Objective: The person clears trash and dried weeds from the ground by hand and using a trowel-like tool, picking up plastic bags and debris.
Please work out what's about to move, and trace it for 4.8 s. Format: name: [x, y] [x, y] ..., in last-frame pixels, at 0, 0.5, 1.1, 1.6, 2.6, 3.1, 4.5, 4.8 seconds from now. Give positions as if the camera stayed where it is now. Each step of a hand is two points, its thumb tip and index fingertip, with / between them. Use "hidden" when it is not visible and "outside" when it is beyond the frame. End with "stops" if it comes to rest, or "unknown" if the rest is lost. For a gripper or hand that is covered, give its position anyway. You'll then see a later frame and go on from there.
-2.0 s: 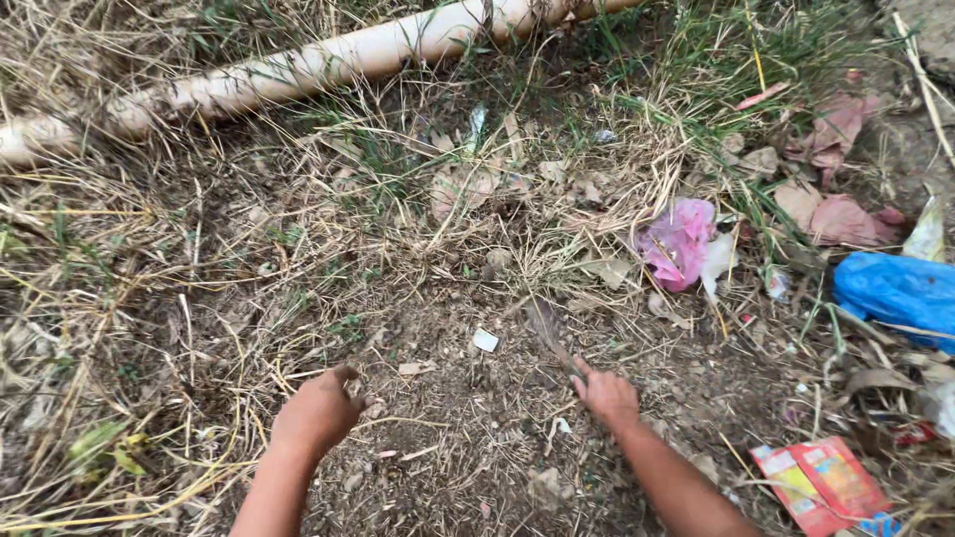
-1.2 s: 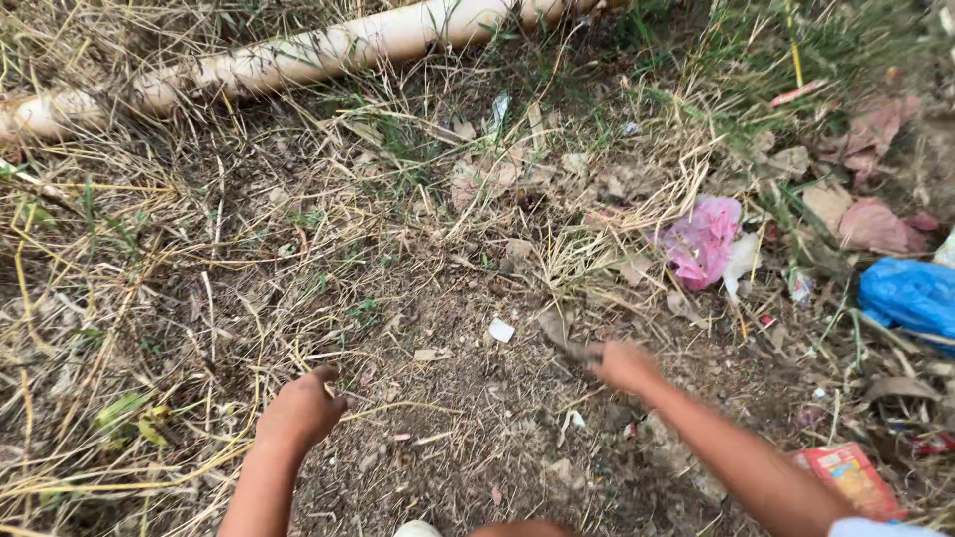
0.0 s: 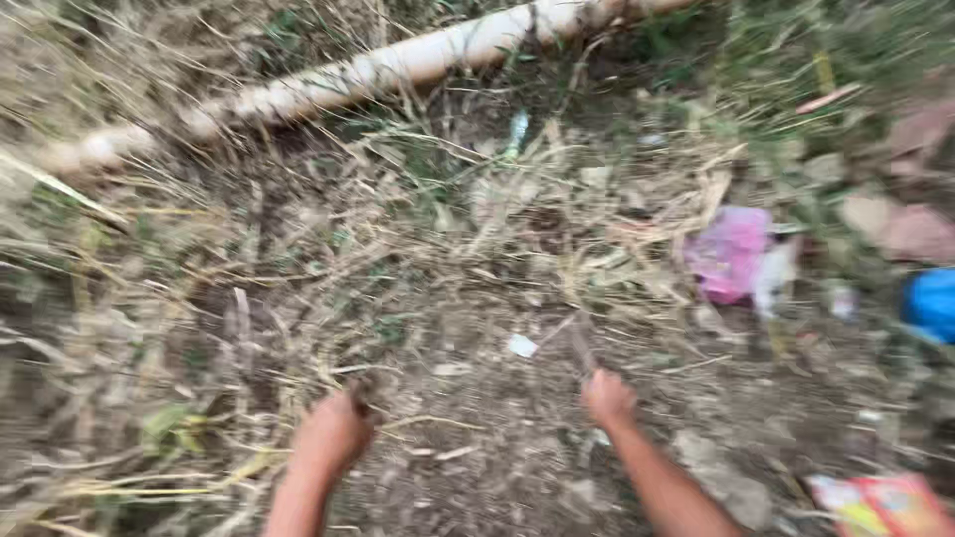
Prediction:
curved trowel-like blade with black handle: [583, 351] [610, 291] [505, 268] [428, 260] [461, 253] [544, 229] [467, 281] [459, 277]
bunch of dried weeds: [619, 261] [639, 240] [633, 258] [633, 258] [673, 239] [645, 261] [645, 261] [655, 250]
left hand: [372, 413]/[365, 399] [363, 409]/[352, 387] [523, 316]/[513, 339] [444, 322]/[435, 331] [465, 316]/[452, 324] [531, 287]/[513, 304] [471, 339]/[460, 351] [462, 336]/[441, 335]
right hand: [580, 379]/[583, 358] [626, 290]/[621, 307] [522, 340]/[521, 334] [558, 343]/[538, 330] [749, 304]/[743, 298] [857, 391]/[861, 386] [591, 320]/[597, 310] [632, 314]/[639, 315]

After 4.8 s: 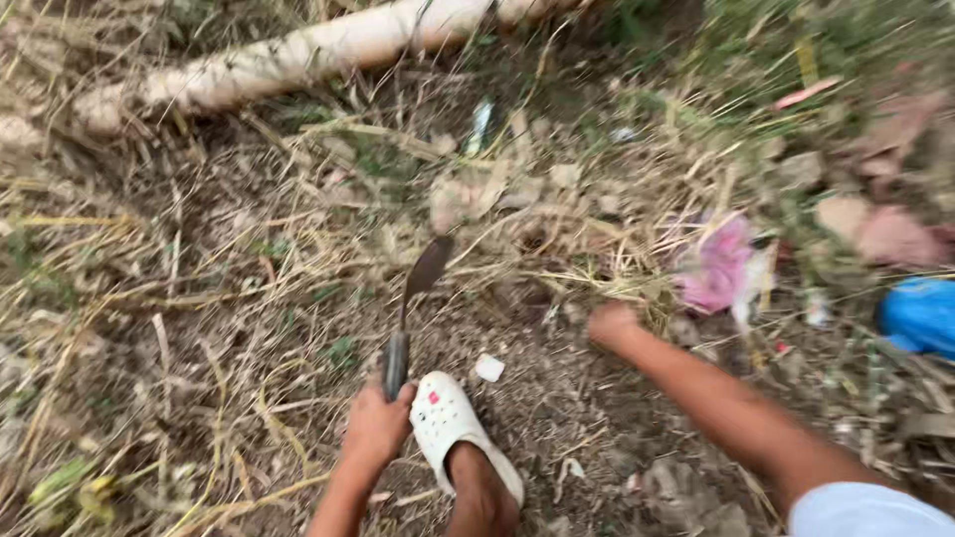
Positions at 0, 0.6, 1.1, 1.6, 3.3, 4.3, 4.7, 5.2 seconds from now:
curved trowel-like blade with black handle: [407, 310] [505, 260] [500, 270] [643, 310] outside outside [821, 465] outside
bright pink plastic bag: [716, 264] [716, 264] [716, 264] [736, 277] outside outside outside outside
blue plastic bag: [919, 315] [919, 315] [919, 315] [919, 315] outside outside outside outside
bunch of dried weeds: [627, 268] [656, 274] [656, 274] [633, 237] outside outside outside outside
left hand: [411, 383]/[387, 378] [494, 323]/[475, 351] [474, 308]/[482, 338] [500, 343]/[478, 352] [573, 333]/[534, 316] [557, 331]/[534, 303] [568, 330]/[540, 316] [578, 323]/[548, 306]
right hand: [600, 330]/[607, 331] [878, 476]/[918, 495] [496, 322]/[475, 328] [644, 326]/[657, 324] [929, 485]/[940, 459] outside [822, 499]/[822, 498] outside

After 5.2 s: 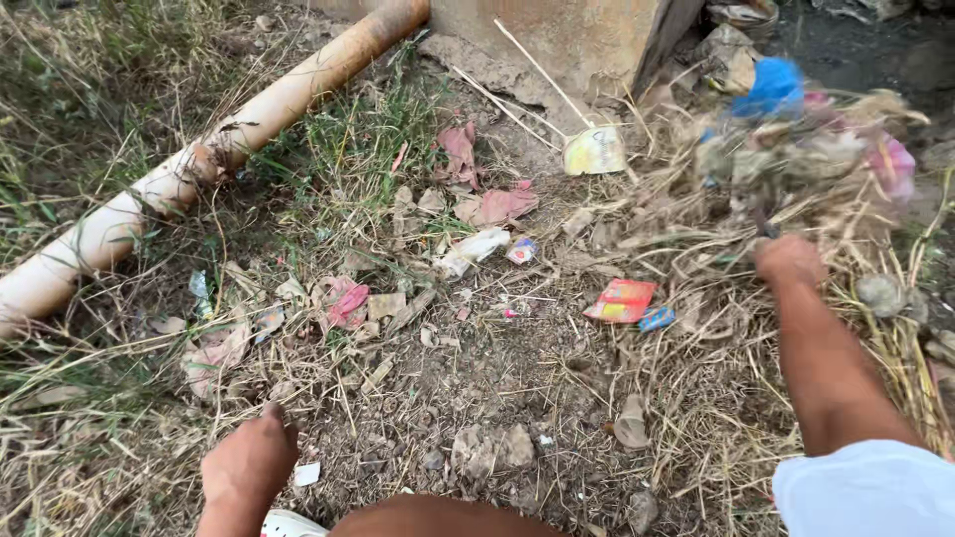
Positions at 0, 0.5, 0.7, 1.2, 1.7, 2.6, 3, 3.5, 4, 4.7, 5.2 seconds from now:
curved trowel-like blade with black handle: [764, 216] [577, 411] [718, 359] [662, 324] [498, 350] [814, 228] [570, 337] [668, 271] [453, 296] [681, 235] [496, 269]
bright pink plastic bag: [873, 157] [785, 82] stops
blue plastic bag: [767, 90] [715, 95] stops
red-orange printed packet: [622, 301] [616, 307] [632, 298] hidden hidden [668, 266] [670, 269] stops
narrow white plastic wrapper: [472, 251] [472, 251] [472, 251] [472, 251] [472, 251] [472, 251] [472, 251] [472, 251] [472, 251] [650, 221] [634, 225]
translucent whitish plastic bag: [828, 154] [796, 161] [796, 161] [796, 161] [796, 161] [796, 161] [796, 161] hidden hidden hidden hidden
small blue sachet: [655, 319] [642, 340] [700, 312] [679, 309] [651, 306] stops
bunch of dried weeds: [761, 172] [761, 242] [761, 242] [707, 278] [755, 255] [791, 179] [727, 166] stops
left hand: [295, 421]/[273, 425] [296, 419]/[275, 428] [287, 430]/[269, 438] [268, 450]/[259, 454] [314, 440]/[301, 436] [322, 431]/[309, 437] [343, 414]/[333, 418] [349, 424]/[332, 446] [353, 433]/[341, 441] [351, 440]/[342, 453] [348, 449]/[342, 460]
right hand: [762, 241]/[782, 252] [618, 429]/[623, 425] [729, 389]/[744, 402] [676, 303]/[690, 311] [532, 372]/[535, 359] [811, 255]/[828, 277] [596, 345]/[582, 329] [682, 300]/[686, 302] [483, 316]/[484, 303] [688, 261]/[702, 276] [525, 288]/[513, 278]

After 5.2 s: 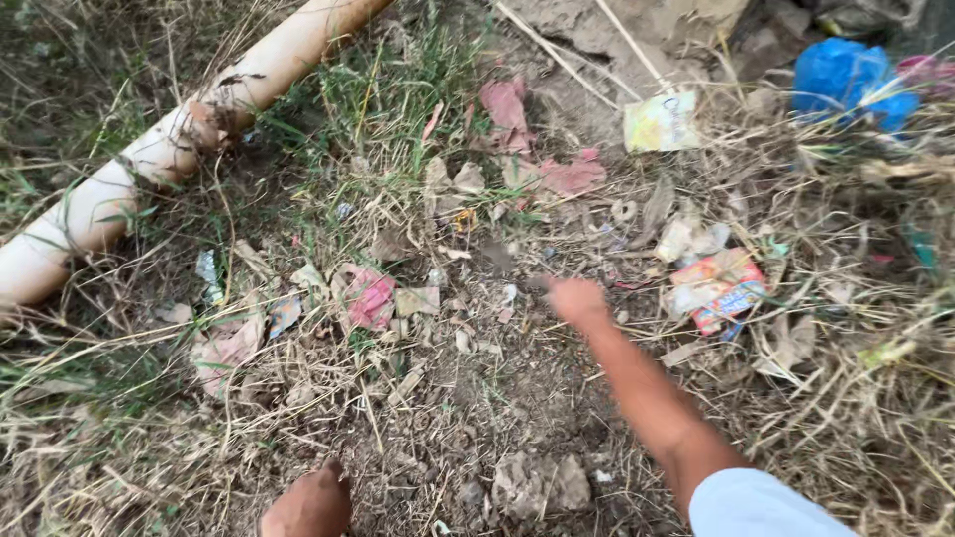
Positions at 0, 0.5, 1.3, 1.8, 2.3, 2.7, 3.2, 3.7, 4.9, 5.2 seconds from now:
curved trowel-like blade with black handle: [522, 272] [699, 248] [636, 341] [543, 314] [558, 327] [544, 338] [451, 449] [356, 472] [368, 489] [380, 501]
narrow white plastic wrapper: [694, 239] [726, 226] [689, 264] stops
left hand: [341, 475]/[333, 485] [350, 450]/[341, 457] [328, 460]/[317, 475] [316, 487]/[309, 490] outside outside outside outside outside outside
right hand: [554, 298]/[540, 283] [696, 271]/[716, 253] [625, 345]/[627, 336] [563, 340]/[571, 334] [579, 359]/[588, 355] [549, 358]/[576, 366] [487, 470]/[503, 451] [416, 459]/[409, 426] [420, 463]/[408, 436] [428, 478]/[423, 451]

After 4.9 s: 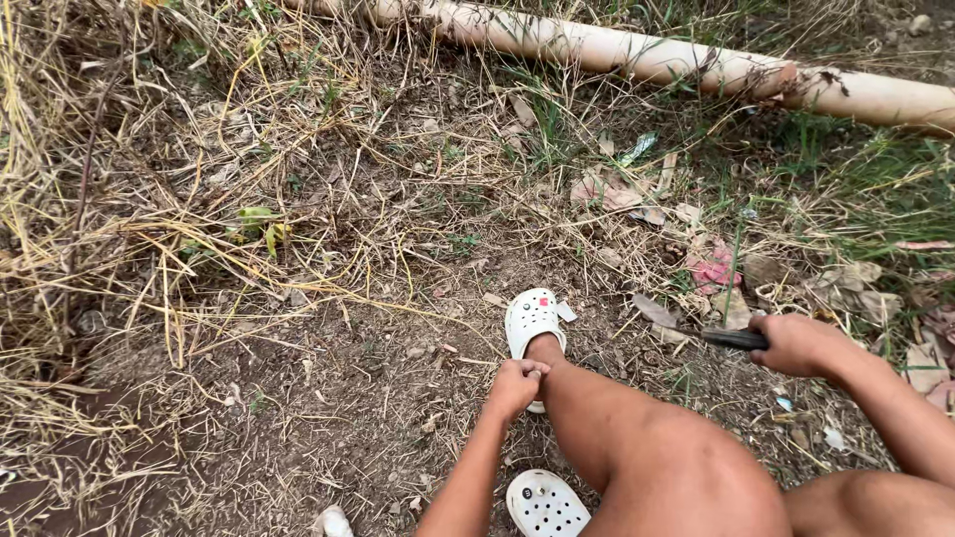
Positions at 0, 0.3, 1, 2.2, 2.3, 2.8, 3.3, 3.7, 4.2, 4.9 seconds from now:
curved trowel-like blade with black handle: [694, 331] [696, 343] [675, 319] [814, 378] [709, 370] [738, 352] [771, 406] [769, 335] [817, 285] [616, 190]
crumpled pink and tan wrapper: [712, 267] [712, 267] [712, 267] [712, 267] [712, 267] [736, 260] [757, 249] stops
left hand: [540, 371]/[545, 371] [551, 363]/[545, 370] [400, 242]/[395, 205] [491, 213]/[487, 210] [517, 251]/[517, 239] [503, 295]/[509, 282] [546, 230]/[548, 220] [746, 250]/[750, 234] [707, 245]/[676, 235] [620, 223]/[592, 225]
right hand: [756, 356]/[758, 340] [756, 367]/[759, 356] [705, 356]/[713, 351] [806, 395]/[796, 397] [714, 391]/[718, 371] [743, 375]/[750, 364] [766, 410]/[773, 406] [790, 363]/[787, 357] [829, 326]/[828, 332] [653, 327]/[642, 312]

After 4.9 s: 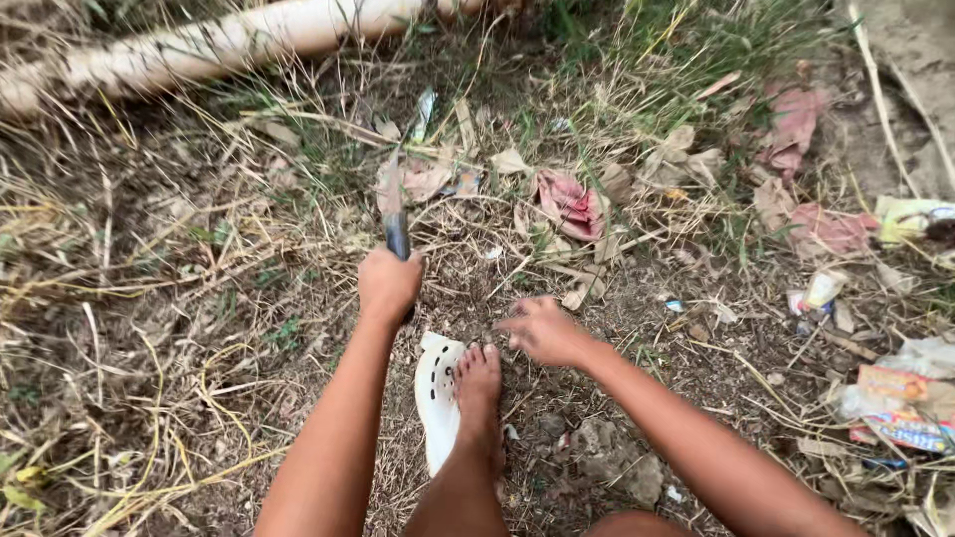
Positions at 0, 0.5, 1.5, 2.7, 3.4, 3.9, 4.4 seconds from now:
curved trowel-like blade with black handle: [394, 216] [362, 234] [279, 297] [550, 303] [813, 387] [554, 332] [502, 338]
left hand: [417, 253]/[393, 266] [379, 285]/[355, 291] [309, 339]/[288, 352] [309, 261]/[302, 278] [292, 301]/[282, 285] [337, 298]/[318, 279] [334, 293]/[325, 277]
right hand: [507, 347]/[493, 331] [433, 371]/[423, 358] [420, 370]/[419, 372] [558, 334]/[577, 356] [779, 401]/[750, 436] [565, 363]/[587, 367] [526, 365]/[545, 368]

